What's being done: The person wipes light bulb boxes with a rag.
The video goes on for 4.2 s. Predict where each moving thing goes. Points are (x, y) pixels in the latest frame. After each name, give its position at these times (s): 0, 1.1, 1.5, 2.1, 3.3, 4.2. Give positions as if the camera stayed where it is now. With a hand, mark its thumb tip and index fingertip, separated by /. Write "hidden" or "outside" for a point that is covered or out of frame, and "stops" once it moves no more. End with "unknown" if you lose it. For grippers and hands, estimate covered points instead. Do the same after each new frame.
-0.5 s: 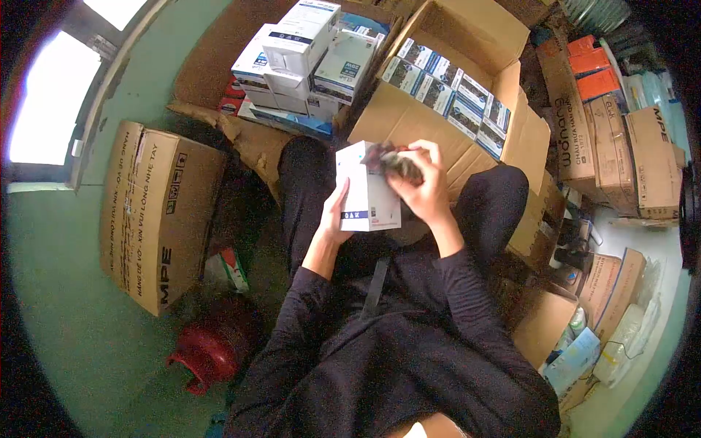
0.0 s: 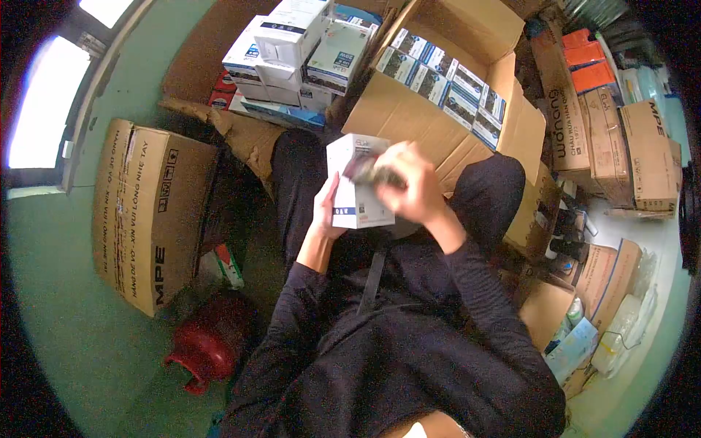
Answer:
white light bulb box: (358, 184) (377, 199) (404, 184) (400, 206) (376, 232) (375, 223)
dark patterned rag: (375, 172) (359, 150) (352, 140) (339, 136) (391, 181) (440, 169)
left hand: (332, 171)/(353, 166) (342, 184)/(361, 175) (384, 160)/(339, 124) (344, 138)/(339, 140) (385, 175)/(377, 162) (350, 215)/(336, 176)
right hand: (376, 186)/(380, 169) (431, 168)/(386, 155) (434, 160)/(405, 158) (402, 218)/(394, 167) (371, 250)/(369, 198) (444, 163)/(437, 160)

